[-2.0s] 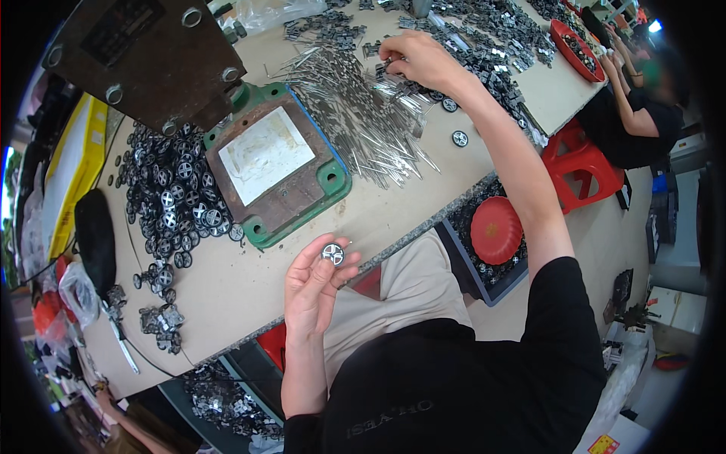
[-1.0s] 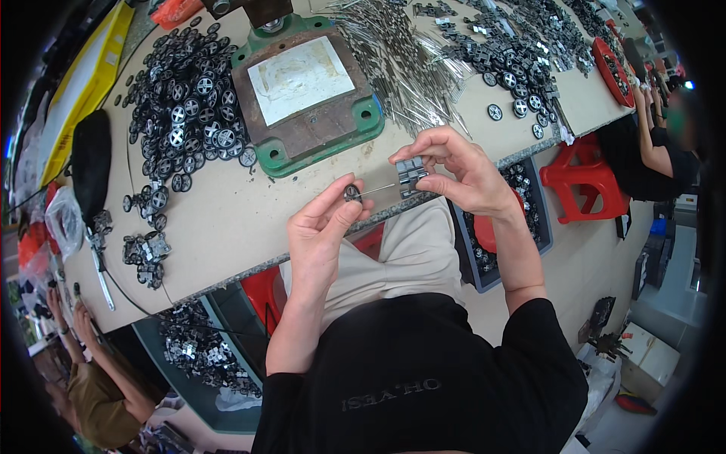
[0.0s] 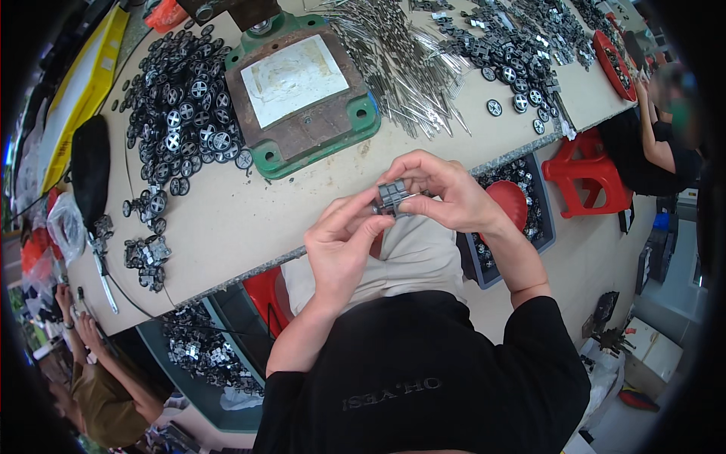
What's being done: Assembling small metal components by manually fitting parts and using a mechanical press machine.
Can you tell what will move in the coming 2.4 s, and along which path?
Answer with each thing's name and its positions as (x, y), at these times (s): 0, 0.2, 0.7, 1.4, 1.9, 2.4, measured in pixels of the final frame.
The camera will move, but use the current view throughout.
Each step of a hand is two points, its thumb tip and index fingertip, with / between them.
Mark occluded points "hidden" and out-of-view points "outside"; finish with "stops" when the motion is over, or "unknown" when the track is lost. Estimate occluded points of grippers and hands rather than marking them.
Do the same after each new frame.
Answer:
black and silver spoked wheel: (493, 108) (493, 108) (492, 109) (405, 174) stops
right hand: (403, 206)/(390, 173) (398, 206)/(385, 168) (500, 107)/(502, 99) (415, 184)/(415, 170) (415, 182)/(418, 168) (411, 187)/(415, 173)

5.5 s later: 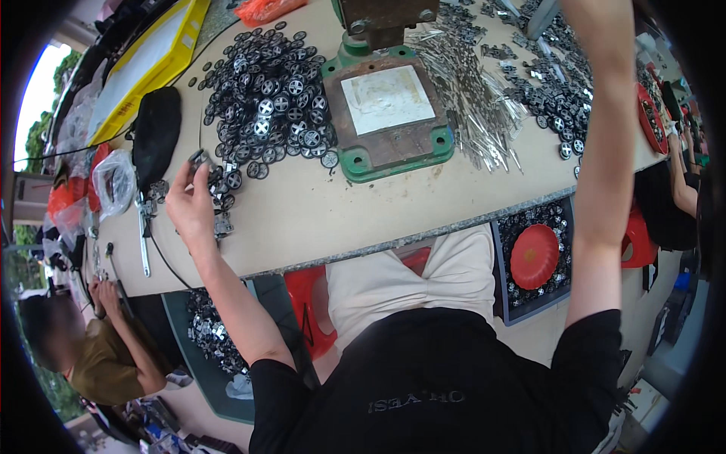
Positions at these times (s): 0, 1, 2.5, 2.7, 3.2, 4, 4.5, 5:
grey metal chassis block: hidden hidden hidden hidden (514, 94) (489, 174) (478, 169) (475, 170)
left hand: (210, 165)/(195, 157) (371, 175)/(369, 159) (424, 193)/(434, 176) (417, 192)/(427, 178) (417, 193)/(426, 178) unknown
right hand: outside (477, 143)/(477, 135) (456, 188)/(447, 182) (455, 183)/(444, 173) (518, 102)/(511, 81) (498, 170)/(492, 160) (485, 183)/(487, 152) (479, 186)/(488, 157)

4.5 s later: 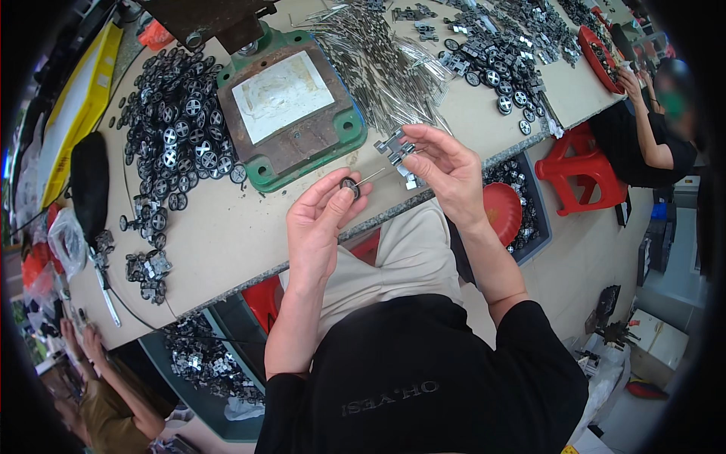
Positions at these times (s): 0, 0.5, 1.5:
grey metal chassis block: (396, 148) (392, 149) (364, 176)
right hand: (407, 162)/(405, 126) (402, 166)/(405, 131) (379, 186)/(376, 157)

